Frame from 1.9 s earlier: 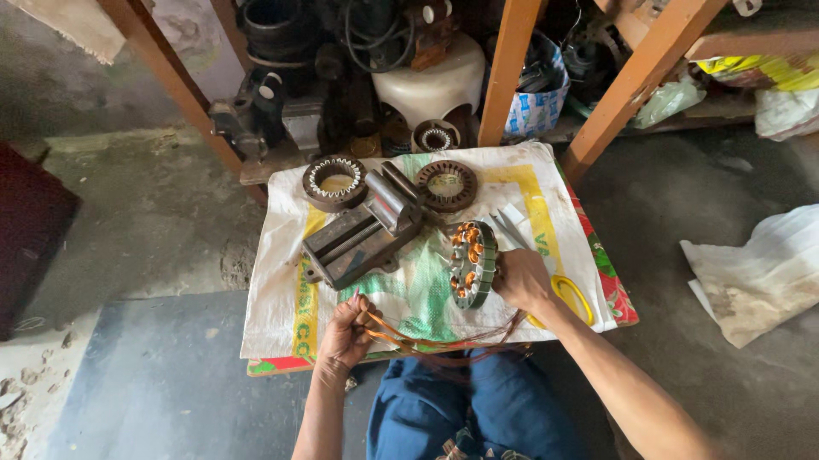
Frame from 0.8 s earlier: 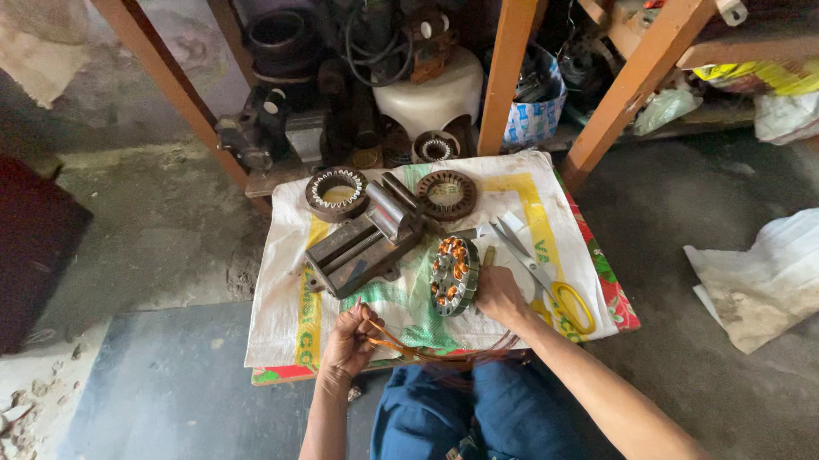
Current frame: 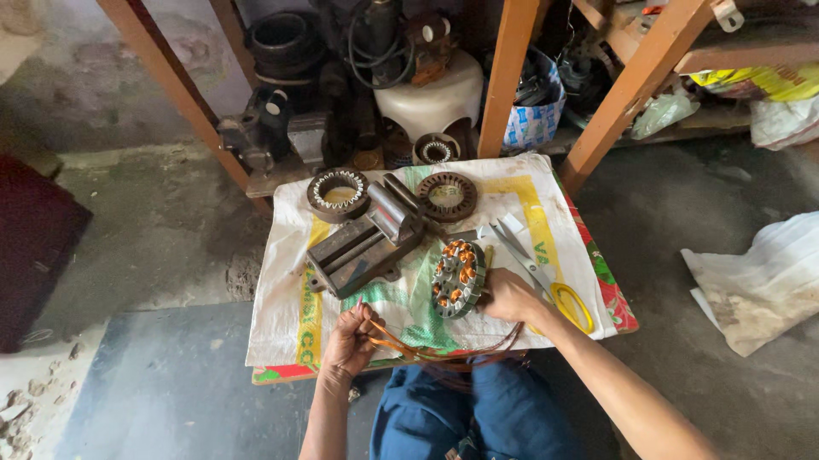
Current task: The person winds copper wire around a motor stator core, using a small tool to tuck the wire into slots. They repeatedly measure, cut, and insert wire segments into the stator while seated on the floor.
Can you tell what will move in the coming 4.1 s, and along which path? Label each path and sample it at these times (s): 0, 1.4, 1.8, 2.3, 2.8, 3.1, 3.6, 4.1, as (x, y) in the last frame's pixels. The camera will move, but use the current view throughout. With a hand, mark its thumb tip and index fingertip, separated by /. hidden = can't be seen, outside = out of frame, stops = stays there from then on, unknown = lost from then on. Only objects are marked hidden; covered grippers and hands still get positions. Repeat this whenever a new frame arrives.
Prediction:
loop of copper wire: (438, 356) (436, 358) (460, 348) (467, 356) (453, 334) (442, 330) (442, 319) (415, 371)
left hand: (362, 307)/(365, 319) (373, 306)/(378, 322) (424, 304)/(436, 329) (423, 329)/(437, 352) (354, 314)/(371, 329) (312, 317)/(329, 330) (308, 320)/(323, 333) (317, 313)/(321, 329)
right hand: (480, 306)/(478, 294) (475, 340)/(478, 316) (431, 351)/(437, 314) (450, 360)/(457, 362) (513, 303)/(520, 309) (540, 295)/(545, 300) (557, 271)/(558, 286) (525, 309)/(521, 300)

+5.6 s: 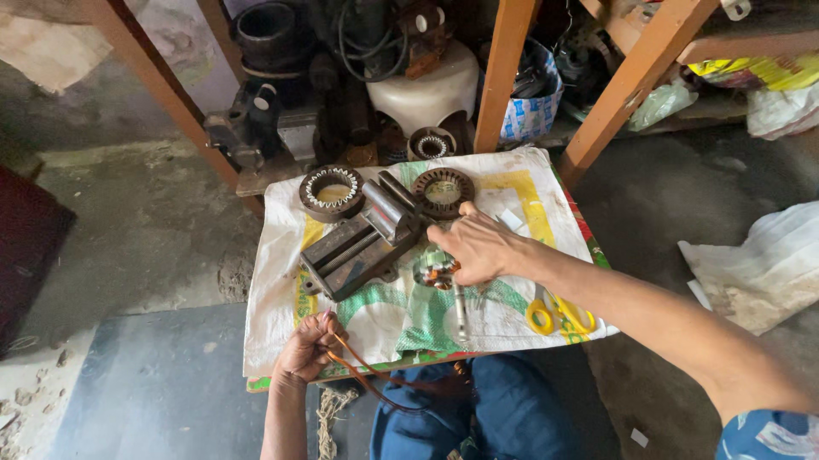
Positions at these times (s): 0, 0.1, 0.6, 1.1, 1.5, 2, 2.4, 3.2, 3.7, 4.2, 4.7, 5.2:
copper-wound stator with shaft: (442, 268) (457, 274) (468, 278) (455, 278) (455, 279) (456, 272) stops
loop of copper wire: (394, 387) (397, 386) (394, 387) (390, 385) (390, 381) (449, 383) (449, 351) (422, 230) (368, 225) (363, 227) (360, 233) (359, 243)
left hand: (325, 320)/(328, 333) (325, 316)/(328, 330) (325, 318)/(329, 330) (322, 316)/(326, 331) (324, 317)/(327, 330) (414, 308)/(417, 341) (399, 293)/(416, 315) (318, 262)/(336, 277) (272, 251)/(288, 261) (284, 271)/(300, 278) (286, 278)/(303, 285) (287, 285)/(305, 290)
right hand: (466, 271)/(450, 247) (464, 270)/(447, 227) (462, 260)/(473, 210) (436, 263)/(455, 219) (423, 267)/(455, 222) (415, 349)/(419, 299) (451, 336)/(450, 328) (512, 155)/(519, 164) (432, 157)/(438, 172) (404, 162)/(404, 172) (390, 169)/(398, 177) (413, 191)/(416, 182)

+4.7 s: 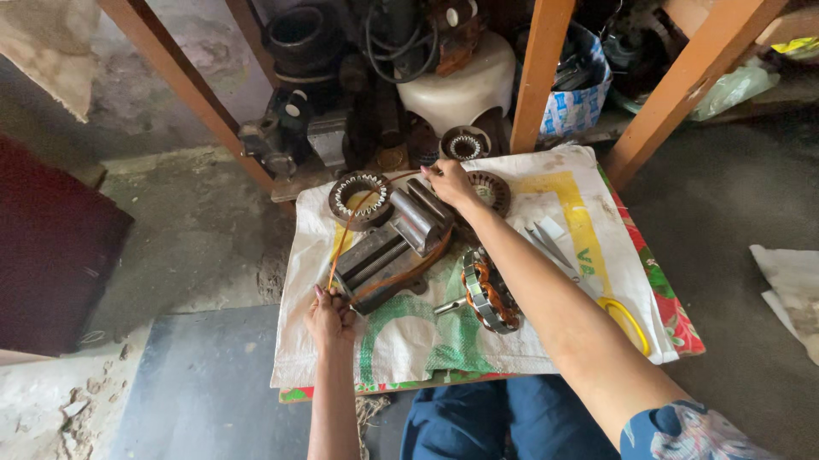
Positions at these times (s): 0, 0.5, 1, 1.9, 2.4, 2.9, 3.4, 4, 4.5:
copper-wound stator with shaft: (490, 291) (490, 291) (490, 291) (499, 290) (497, 286) (499, 303) stops
loop of copper wire: (390, 238) (389, 249) (388, 262) (399, 275) stops
left hand: (315, 286)/(332, 293) (316, 294)/(334, 299) (327, 302)/(336, 305) (489, 291)/(438, 279) (509, 275)/(468, 264) (505, 317)/(466, 298) (521, 337)/(478, 313) (526, 361)/(467, 288) (525, 352)/(466, 289)
right hand: (421, 169)/(430, 176) (446, 192)/(450, 182) (524, 225)/(521, 222) (537, 254)/(532, 255) (534, 255)/(532, 254) (535, 255)/(530, 256) (514, 282)/(510, 270) (511, 277)/(508, 275) (508, 275)/(497, 269)

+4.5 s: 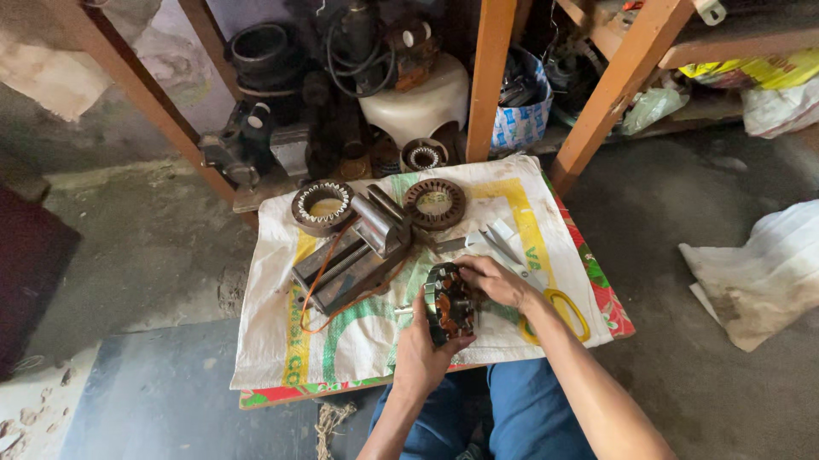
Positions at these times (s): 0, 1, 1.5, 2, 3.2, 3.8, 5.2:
copper-wound stator with shaft: (448, 304) (439, 286) (435, 285) (436, 283) (440, 279) (441, 278) (429, 282)
small yellow-green screwdriver: (468, 282) (468, 282) (468, 282) (483, 271) (519, 280) (487, 298) (469, 324)
left hand: (471, 338)/(418, 285) (464, 314)/(409, 281) (466, 314)/(409, 286) (469, 313)/(417, 297) (449, 307)/(429, 285) (446, 297)/(405, 261) (445, 304)/(404, 266)
right hand: (457, 273)/(449, 270) (432, 241)/(424, 247) (466, 261)/(473, 249) (483, 288)/(490, 285) (502, 279)/(501, 271) (473, 308)/(477, 281) (426, 276)/(427, 270)

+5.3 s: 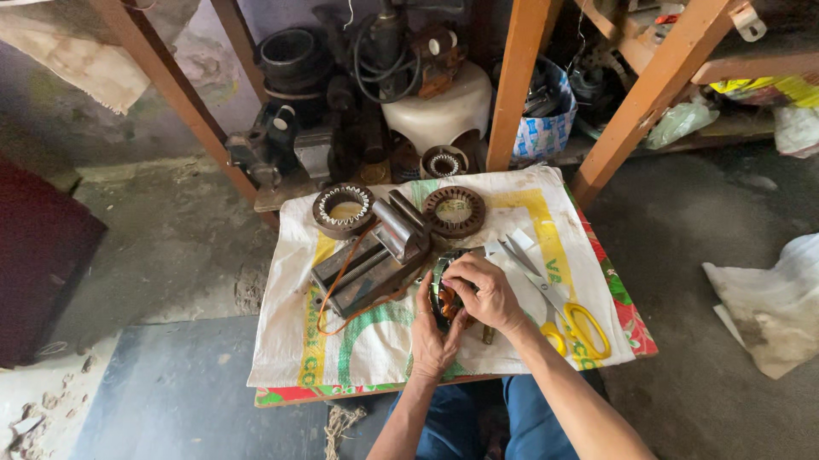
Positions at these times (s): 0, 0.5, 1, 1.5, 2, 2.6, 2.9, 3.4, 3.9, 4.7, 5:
small yellow-green screwdriver: (489, 333) (489, 333) (489, 333) (489, 333) (493, 303) (509, 293) (473, 301) (461, 301) stops
left hand: (464, 311)/(425, 270) (464, 311)/(426, 271) (465, 311)/(424, 272) (472, 316)/(425, 272) (460, 308)/(428, 286) stops
right hand: (448, 281)/(449, 276) (448, 282)/(446, 277) (452, 284)/(446, 279) (468, 281)/(466, 268) (487, 314)/(507, 292) (505, 311)/(516, 292) (503, 319)/(489, 299) (485, 312)/(472, 298) stops

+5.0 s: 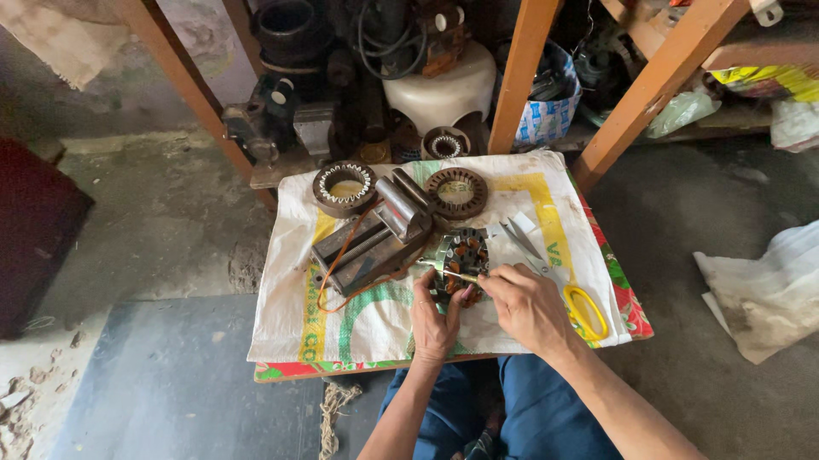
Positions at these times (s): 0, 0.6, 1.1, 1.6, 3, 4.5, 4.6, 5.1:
right hand: (491, 291)/(480, 279) (488, 287)/(481, 278) (495, 288)/(479, 274) (494, 288)/(478, 277) (498, 300)/(471, 274) (492, 298)/(467, 276) stops

